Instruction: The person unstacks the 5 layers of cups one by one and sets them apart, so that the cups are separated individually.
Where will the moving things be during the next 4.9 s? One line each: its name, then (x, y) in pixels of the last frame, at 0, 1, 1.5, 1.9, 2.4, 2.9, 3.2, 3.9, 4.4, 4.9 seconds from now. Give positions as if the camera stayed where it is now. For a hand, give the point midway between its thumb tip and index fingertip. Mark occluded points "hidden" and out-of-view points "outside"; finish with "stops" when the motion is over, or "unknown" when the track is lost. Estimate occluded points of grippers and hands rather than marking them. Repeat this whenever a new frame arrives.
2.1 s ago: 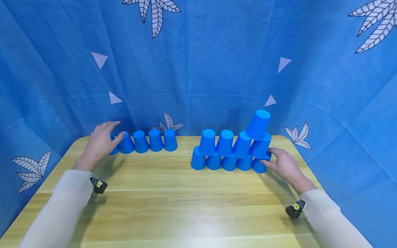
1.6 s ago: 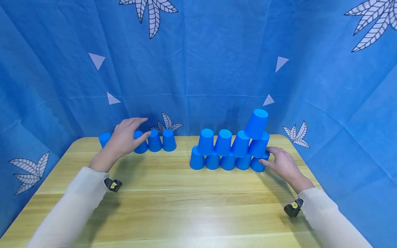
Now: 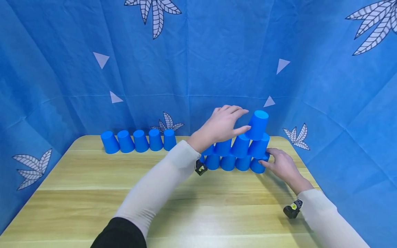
blue plastic cup: (257, 125) (256, 124) (241, 131) (220, 139) (194, 153) (170, 161) (157, 161) (135, 154) (120, 154) (111, 154)
left hand: (249, 120) (263, 116) (248, 120) (227, 129) (200, 145) (175, 152) (162, 152) (137, 146) (122, 145) (112, 145)

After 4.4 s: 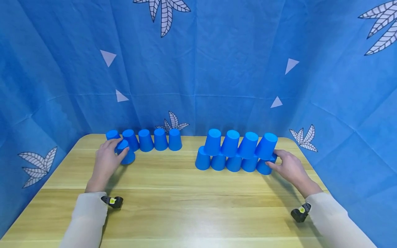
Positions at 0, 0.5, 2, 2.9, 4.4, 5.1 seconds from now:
blue plastic cup: (125, 152) (117, 153) (109, 151) stops
blue plastic cup: (213, 142) (213, 142) (213, 142) (213, 142) (184, 146) (154, 151)
left hand: (127, 144) (117, 143) (140, 141) (199, 136) (190, 138) (158, 143)

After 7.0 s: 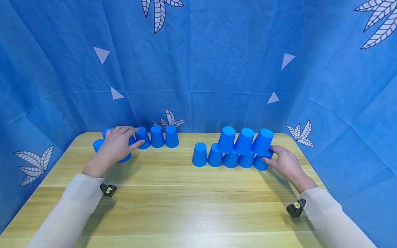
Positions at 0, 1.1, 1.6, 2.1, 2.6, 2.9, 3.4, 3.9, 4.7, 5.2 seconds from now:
blue plastic cup: (226, 139) (226, 139) (226, 139) (227, 140) (227, 140) (225, 139) (211, 138) (191, 140) (156, 143) (143, 147)
left hand: (143, 136) (209, 132) (225, 131) (235, 129) (235, 131) (233, 130) (219, 130) (198, 132) (162, 135) (148, 138)

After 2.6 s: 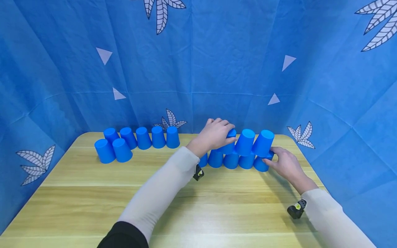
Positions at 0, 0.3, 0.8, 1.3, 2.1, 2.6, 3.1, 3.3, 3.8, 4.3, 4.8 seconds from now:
blue plastic cup: (228, 141) (226, 140) (212, 139) (192, 140) (158, 143) (144, 147) (140, 150) stops
left hand: (236, 132) (234, 131) (220, 131) (199, 133) (163, 135) (149, 138) (144, 141) (144, 140) (160, 136) (189, 136) (219, 137)

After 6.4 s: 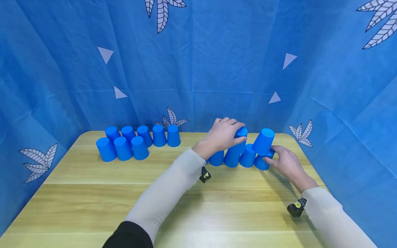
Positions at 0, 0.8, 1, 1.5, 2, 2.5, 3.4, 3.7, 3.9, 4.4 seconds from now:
blue plastic cup: (239, 140) (204, 140) (195, 140) (173, 140) (159, 145) (156, 147) (162, 148) stops
left hand: (246, 132) (211, 133) (202, 132) (180, 132) (165, 136) (160, 139) (187, 133) (202, 133) (212, 133) (242, 133)

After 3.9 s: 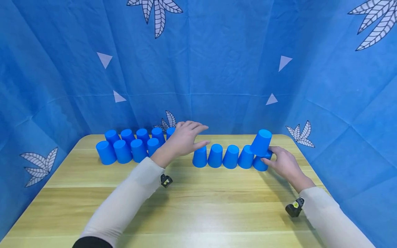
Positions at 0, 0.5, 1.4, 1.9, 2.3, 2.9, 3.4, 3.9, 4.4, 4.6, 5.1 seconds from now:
blue plastic cup: (261, 143) (261, 143) (263, 143) (253, 143) (236, 145) (213, 143) (192, 142) (177, 143) (170, 149) (170, 149) (172, 153)
left hand: (210, 135) (240, 135) (271, 134) (260, 134) (243, 136) (219, 136) (198, 134) (182, 135) (174, 140) (174, 141) (187, 142)

